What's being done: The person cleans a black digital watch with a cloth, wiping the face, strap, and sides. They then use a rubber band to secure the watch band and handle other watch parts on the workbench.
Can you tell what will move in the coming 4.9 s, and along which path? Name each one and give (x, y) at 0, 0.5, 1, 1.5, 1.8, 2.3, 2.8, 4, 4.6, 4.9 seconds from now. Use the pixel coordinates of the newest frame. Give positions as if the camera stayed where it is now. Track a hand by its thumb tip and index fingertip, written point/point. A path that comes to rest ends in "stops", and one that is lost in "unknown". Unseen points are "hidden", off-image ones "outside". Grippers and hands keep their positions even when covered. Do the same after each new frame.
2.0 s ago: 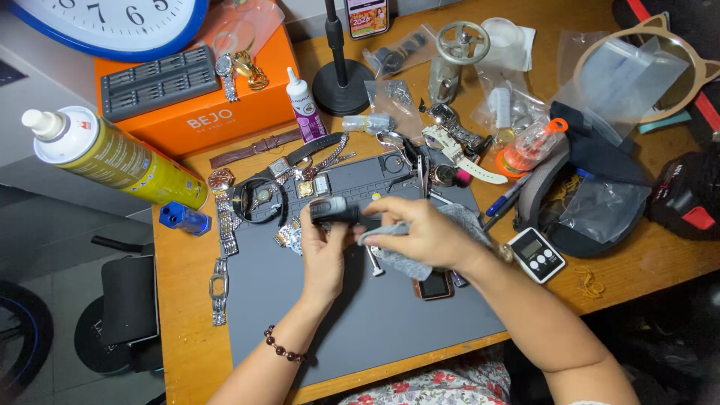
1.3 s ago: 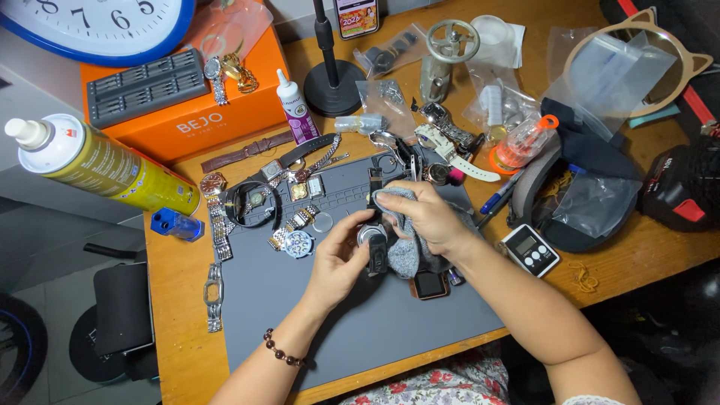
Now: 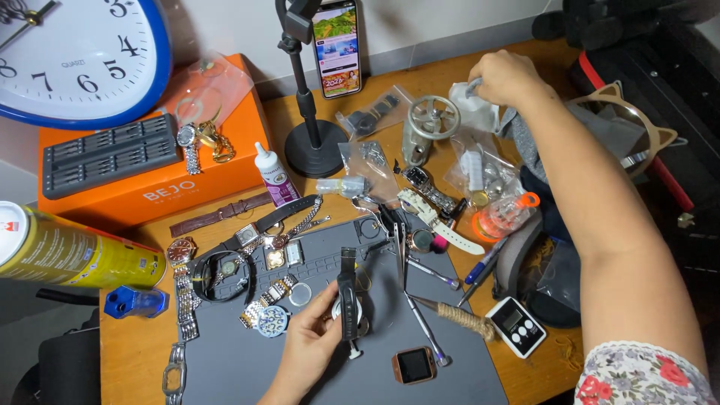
black digital watch: (350, 309) (346, 305) (347, 308) (312, 295) (324, 301) (343, 306) (341, 306) (341, 310) (344, 315) (338, 311)
grey cleaning cloth: (520, 133) (513, 137) (512, 138) (556, 206) (395, 336) (422, 328) (423, 325) (424, 322) (425, 322) (413, 329)
left hand: (344, 322)/(339, 284) (342, 318)/(338, 281) (343, 320)/(340, 286) (323, 302)/(313, 261) (333, 313)/(315, 274) (340, 321)/(318, 294) (339, 323)/(320, 295) (339, 322)/(324, 299) (343, 331)/(330, 297) (337, 320)/(326, 291)
right hand: (485, 92)/(476, 85) (479, 94)/(468, 88) (480, 76)/(474, 69) (571, 158)/(560, 142) (344, 303)/(342, 275) (321, 306)/(337, 303) (337, 300)/(339, 301) (334, 288)/(337, 295) (335, 275)/(343, 289) (336, 303)/(336, 292)

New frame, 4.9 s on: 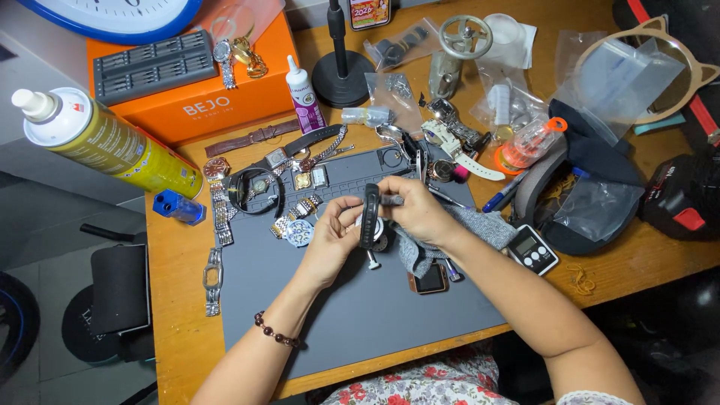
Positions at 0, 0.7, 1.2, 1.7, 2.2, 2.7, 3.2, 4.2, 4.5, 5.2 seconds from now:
black digital watch: (370, 220) (376, 218) (379, 227) (382, 231) (373, 225) (390, 234) (381, 231) (399, 237) (392, 234) (392, 240)
left hand: (369, 227)/(360, 203) (363, 220)/(362, 214) (366, 224)/(359, 212) (380, 232)/(378, 206) (368, 225)/(365, 195) (375, 238)/(384, 205) (373, 237)/(382, 210) (385, 243)/(387, 207) (380, 244)/(384, 209) (383, 247)/(389, 215)
right hand: (369, 213)/(369, 202) (369, 208)/(373, 189) (367, 189)/(373, 197) (370, 191)/(377, 191) (388, 190)/(380, 162) (402, 197)/(396, 180) (400, 177)/(388, 172) (386, 191)/(389, 197) (387, 197)/(384, 197) (390, 200)/(393, 201)

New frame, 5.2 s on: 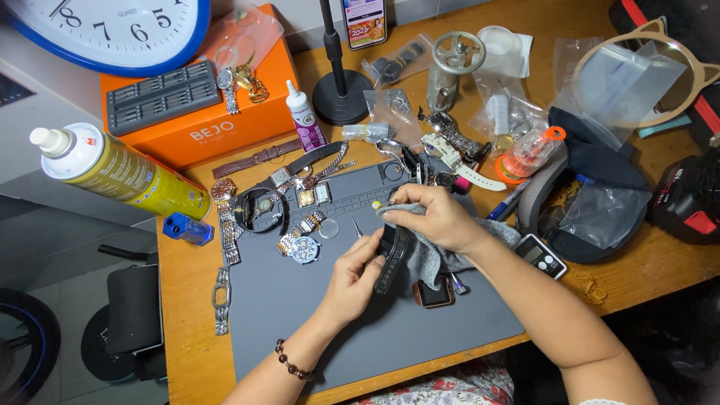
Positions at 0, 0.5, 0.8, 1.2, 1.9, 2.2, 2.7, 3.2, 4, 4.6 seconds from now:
black digital watch: (390, 254) (375, 252) (374, 256) (371, 236) (351, 231) (358, 225) (359, 229) (369, 234) (381, 237) (386, 242)
grey cleaning cloth: (436, 250) (440, 250) (440, 250) (437, 245) (432, 246) (441, 252) (431, 248) (419, 257) (425, 250) (423, 245)
left hand: (382, 261)/(386, 229) (371, 253)/(375, 224) (374, 252)/(385, 234) (359, 235)/(378, 226) (376, 244)/(352, 235) (372, 249)/(362, 243) (385, 250)/(377, 230) (385, 254)/(386, 236) (392, 261)/(396, 253) (394, 264)/(398, 256)
right hand: (386, 215)/(389, 216) (384, 220)/(374, 198) (379, 219)/(378, 215) (393, 186)/(394, 207) (412, 200)/(394, 193) (354, 249)/(359, 228) (393, 219)/(392, 200) (380, 236)/(375, 219) (382, 203)/(392, 227) (398, 187)/(412, 222)

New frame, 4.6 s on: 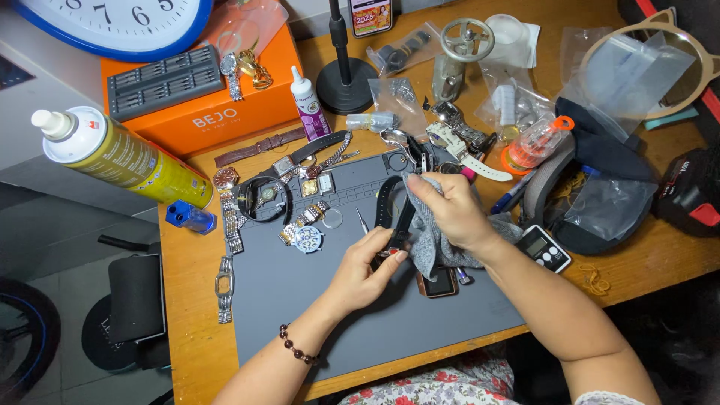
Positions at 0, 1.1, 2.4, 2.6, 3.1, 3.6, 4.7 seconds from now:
black digital watch: (395, 231) (389, 232) (373, 216) (364, 209) (377, 222) (367, 207) (377, 215)
grey cleaning cloth: (433, 234) (433, 247) (434, 237) (429, 243) (440, 249) (434, 249) (434, 245)
left hand: (403, 252)/(407, 244) (396, 246)/(402, 237) (386, 239)/(385, 206) (381, 235)/(375, 202) (389, 245)/(379, 204) (368, 227)/(364, 200) (386, 236)/(385, 219)
right hand: (410, 175)/(423, 210) (387, 218)/(387, 211) (409, 178)/(413, 179) (391, 219)/(384, 216) (382, 206)/(376, 207) (382, 221)/(372, 209) (389, 218)/(392, 215)

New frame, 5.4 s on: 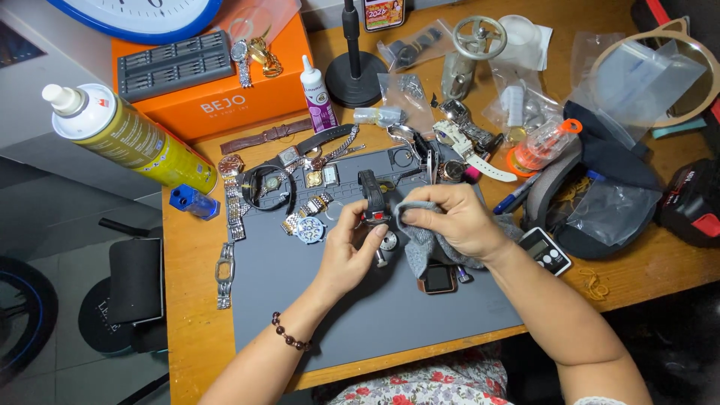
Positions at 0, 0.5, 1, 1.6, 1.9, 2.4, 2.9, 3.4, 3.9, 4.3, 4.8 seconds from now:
black digital watch: (376, 209) (387, 206) (396, 217) (398, 225) (393, 222) (398, 231) stops
left hand: (382, 228)/(376, 206) (393, 238)/(393, 222) (401, 241)/(404, 226) (400, 242)/(404, 227) (397, 244)/(400, 229) (403, 250)/(406, 234) (405, 246)/(403, 233) (406, 239)/(405, 232) (404, 241)/(407, 233) (402, 246)/(410, 238) (407, 249)/(411, 245)
right hand: (404, 217)/(403, 214) (386, 220)/(397, 222) (394, 205)/(410, 226) (399, 191)/(421, 224) (393, 214)/(411, 231) (397, 207)/(418, 233) (398, 206)/(428, 230) (397, 191)/(425, 229) (402, 184)/(421, 222) (400, 205)/(418, 234) (401, 200)/(422, 230)

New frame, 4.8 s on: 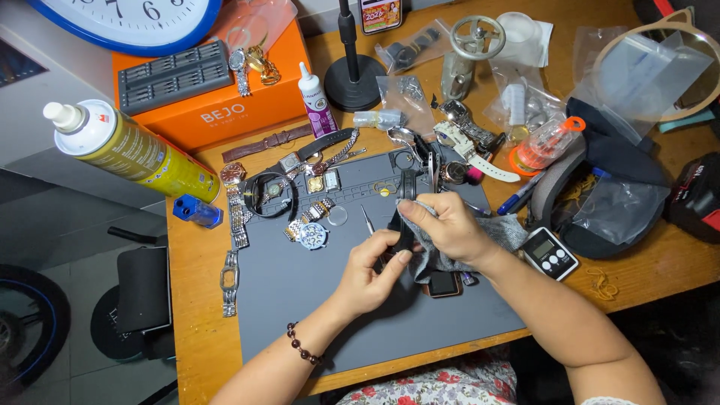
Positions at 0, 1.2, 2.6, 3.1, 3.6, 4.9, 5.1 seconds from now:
black digital watch: (402, 233) (403, 228) (391, 246) (397, 246) (407, 242) (407, 275) (401, 274)
left hand: (409, 252)/(414, 248) (399, 247)/(403, 235) (408, 258)/(392, 209) (404, 256)/(385, 206) (407, 236)/(404, 199) (416, 252)/(416, 208) (407, 247)/(408, 203)
right hand: (402, 204)/(424, 233) (390, 217)/(392, 217) (388, 213)/(402, 242) (391, 209)/(387, 231) (434, 170)/(416, 200) (412, 186)/(408, 207) (390, 216)/(393, 206)

